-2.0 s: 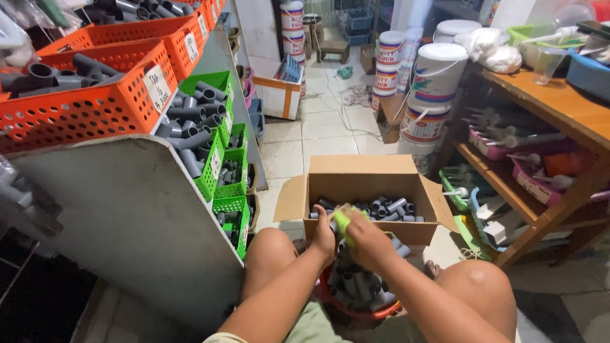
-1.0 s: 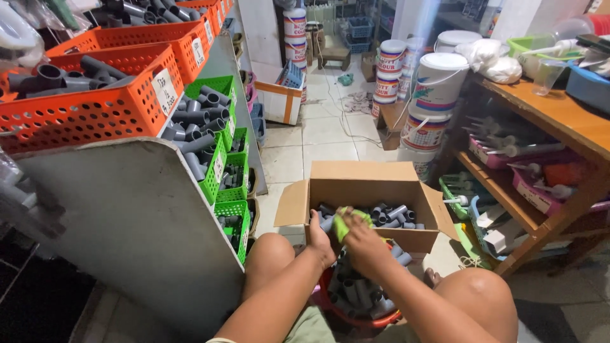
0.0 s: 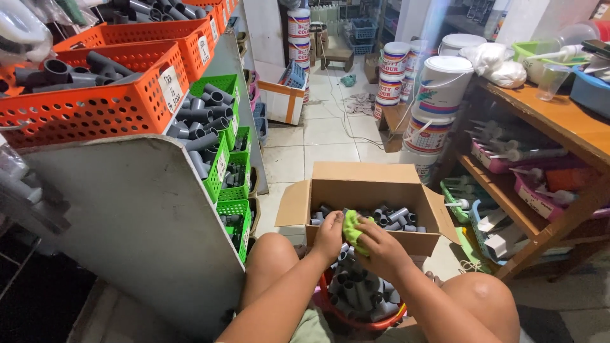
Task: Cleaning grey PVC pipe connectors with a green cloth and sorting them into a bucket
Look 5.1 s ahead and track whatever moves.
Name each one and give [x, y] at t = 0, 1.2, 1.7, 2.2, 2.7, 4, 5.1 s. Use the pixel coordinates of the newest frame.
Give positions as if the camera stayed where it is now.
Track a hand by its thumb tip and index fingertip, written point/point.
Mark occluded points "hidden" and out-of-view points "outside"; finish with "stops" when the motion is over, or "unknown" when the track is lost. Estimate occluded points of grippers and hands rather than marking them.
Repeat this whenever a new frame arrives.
green cloth: [353, 231] [374, 246] [383, 246] [392, 233] [372, 253] [369, 252] [389, 259]
grey PVC tee connector: [341, 217] [359, 235] [373, 227] [377, 219] [354, 246] [350, 252] [362, 247]
left hand: [340, 210]/[347, 213] [352, 240]/[361, 231] [363, 241]/[370, 227] [377, 233]/[371, 221] [362, 254]/[362, 240] [353, 244]/[356, 258] [366, 250]/[353, 251]
right hand: [352, 246]/[355, 238] [358, 253]/[365, 243] [379, 234]/[382, 225] [380, 237]/[387, 222] [358, 254]/[362, 243] [362, 263]/[366, 255] [380, 246]/[388, 240]

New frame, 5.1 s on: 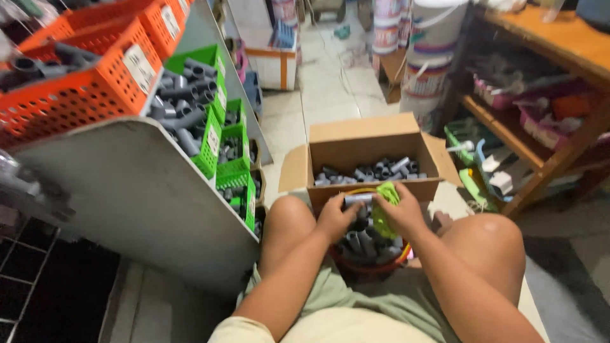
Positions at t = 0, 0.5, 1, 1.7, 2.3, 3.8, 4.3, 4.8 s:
green cloth: [385, 207] [383, 210] [383, 208] [357, 208] [352, 217] [363, 196] [350, 210] [361, 211]
grey PVC tee connector: [359, 199] [361, 198] [361, 205] [337, 204] [335, 212] [352, 197] [350, 203] [349, 209]
left hand: [362, 201]/[351, 205] [362, 206]/[355, 195] [359, 215]/[348, 203] [362, 208]/[360, 206] [342, 207]/[351, 212] [360, 198]/[362, 187] [357, 216]/[361, 209] [347, 204]/[358, 203]
right hand: [375, 196]/[383, 189] [373, 194]/[380, 194] [373, 196]/[383, 197] [356, 220]/[360, 209] [356, 227]/[353, 221] [366, 204]/[360, 192] [353, 218]/[349, 209] [355, 219]/[365, 211]

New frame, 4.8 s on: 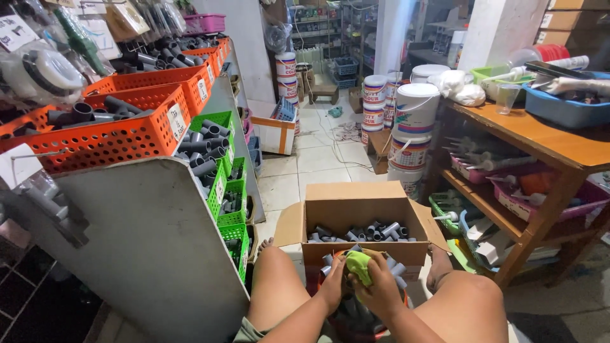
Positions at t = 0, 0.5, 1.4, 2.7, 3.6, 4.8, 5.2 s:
green cloth: [358, 266] [356, 260] [370, 260] [358, 277] [362, 264] [381, 255] [362, 263]
grey PVC tee connector: [345, 266] [345, 276] [345, 271] [323, 262] [337, 271] [344, 269] [342, 273]
left hand: [344, 259]/[354, 260] [347, 270]/[344, 254] [365, 278]/[359, 266] [335, 251]/[335, 253] [359, 271]/[351, 260] [359, 267]/[356, 267] [360, 269]/[353, 269]
right hand: [353, 274]/[362, 266] [354, 274]/[357, 265] [367, 265]/[387, 249] [372, 276]/[364, 262] [386, 268]/[368, 254] [393, 255]/[399, 248] [363, 264]/[368, 255]

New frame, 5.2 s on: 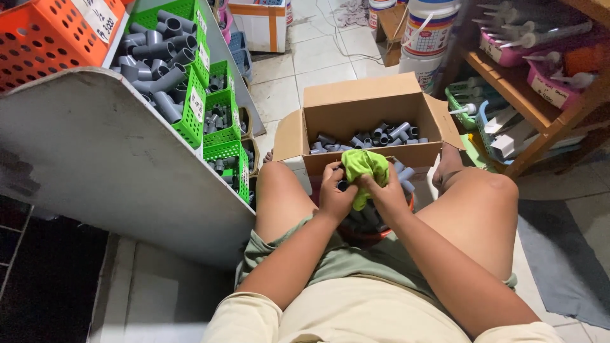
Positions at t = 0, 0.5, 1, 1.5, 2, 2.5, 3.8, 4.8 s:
green cloth: [364, 171] [371, 173] [370, 180] [388, 168] [351, 188] [338, 198] [348, 165] [339, 179]
grey PVC tee connector: [342, 183] [330, 179] [344, 185] [342, 179] hidden hidden hidden [333, 158]
left hand: [361, 178]/[354, 178] [344, 170]/[343, 169] [367, 183]/[359, 174] [338, 168]/[341, 162] [334, 165]/[344, 171] [334, 167]/[351, 167] [321, 131]/[344, 141] [328, 139]/[352, 140]
right hand: [365, 172]/[371, 161] [379, 167]/[383, 162] [372, 169]/[374, 165] [386, 162]/[397, 155] [353, 191]/[344, 176] [343, 199]/[335, 189] [352, 168]/[335, 150] [342, 180]/[329, 164]

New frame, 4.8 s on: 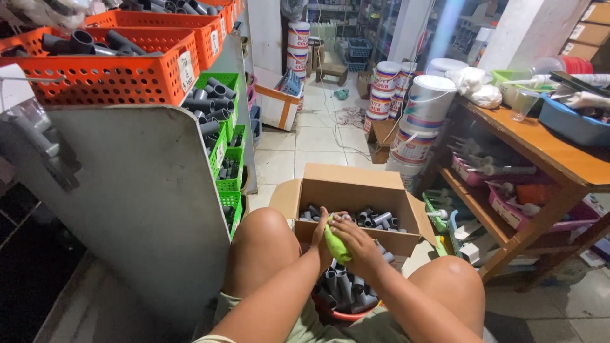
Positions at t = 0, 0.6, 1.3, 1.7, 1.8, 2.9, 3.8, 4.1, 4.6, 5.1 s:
green cloth: [335, 242] [343, 228] [345, 231] [336, 243] [337, 239] [342, 238] [343, 231] [343, 236] [352, 227] [347, 230]
grey PVC tee connector: [331, 223] [332, 220] [334, 218] hidden hidden hidden hidden hidden [340, 219] [344, 210]
left hand: [329, 206]/[350, 211] [327, 201]/[346, 211] [324, 203]/[341, 214] [337, 200]/[353, 208] [338, 201]/[350, 208] [343, 203]/[359, 210] [326, 196]/[360, 209] [334, 205]/[348, 201] stops
right hand: [338, 245]/[331, 226] [348, 232]/[342, 212] [349, 236]/[343, 213] [339, 242]/[336, 221] [338, 244]/[335, 220] [342, 243]/[338, 222] [345, 236]/[338, 217] [346, 237]/[341, 215] [356, 237]/[349, 208] [349, 237]/[343, 225]

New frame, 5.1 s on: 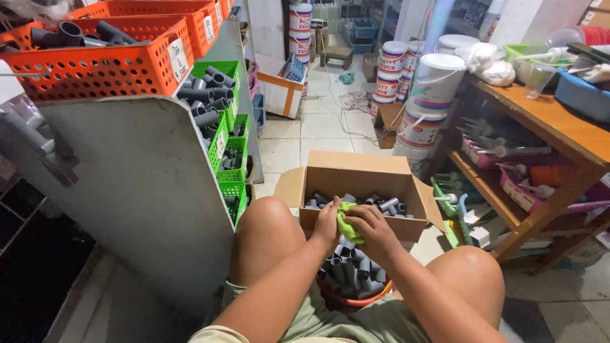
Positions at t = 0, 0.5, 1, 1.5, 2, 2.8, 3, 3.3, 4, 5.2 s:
green cloth: [348, 222] [358, 220] [352, 228] [342, 232] [341, 232] [354, 230] [357, 225] [361, 224] [372, 219] [408, 202]
grey PVC tee connector: [345, 201] [347, 202] [341, 216] [335, 210] [325, 211] [334, 202] [334, 204] [347, 208] [338, 201] [355, 218]
left hand: [338, 197]/[350, 204] [342, 200]/[346, 202] [343, 202]/[342, 213] [329, 202]/[334, 214] [307, 192]/[332, 204] [346, 198]/[345, 209] [343, 196]/[348, 200] [353, 206]/[357, 201] [351, 203]/[341, 196] [353, 221]/[356, 210]
right hand: [351, 229]/[344, 217] [362, 224]/[353, 211] [360, 233]/[346, 217] [346, 238]/[337, 221] [344, 237]/[338, 220] [356, 231]/[351, 212] [360, 225]/[362, 209] [354, 219]/[357, 209] [365, 216]/[372, 202] [410, 191]/[416, 187]

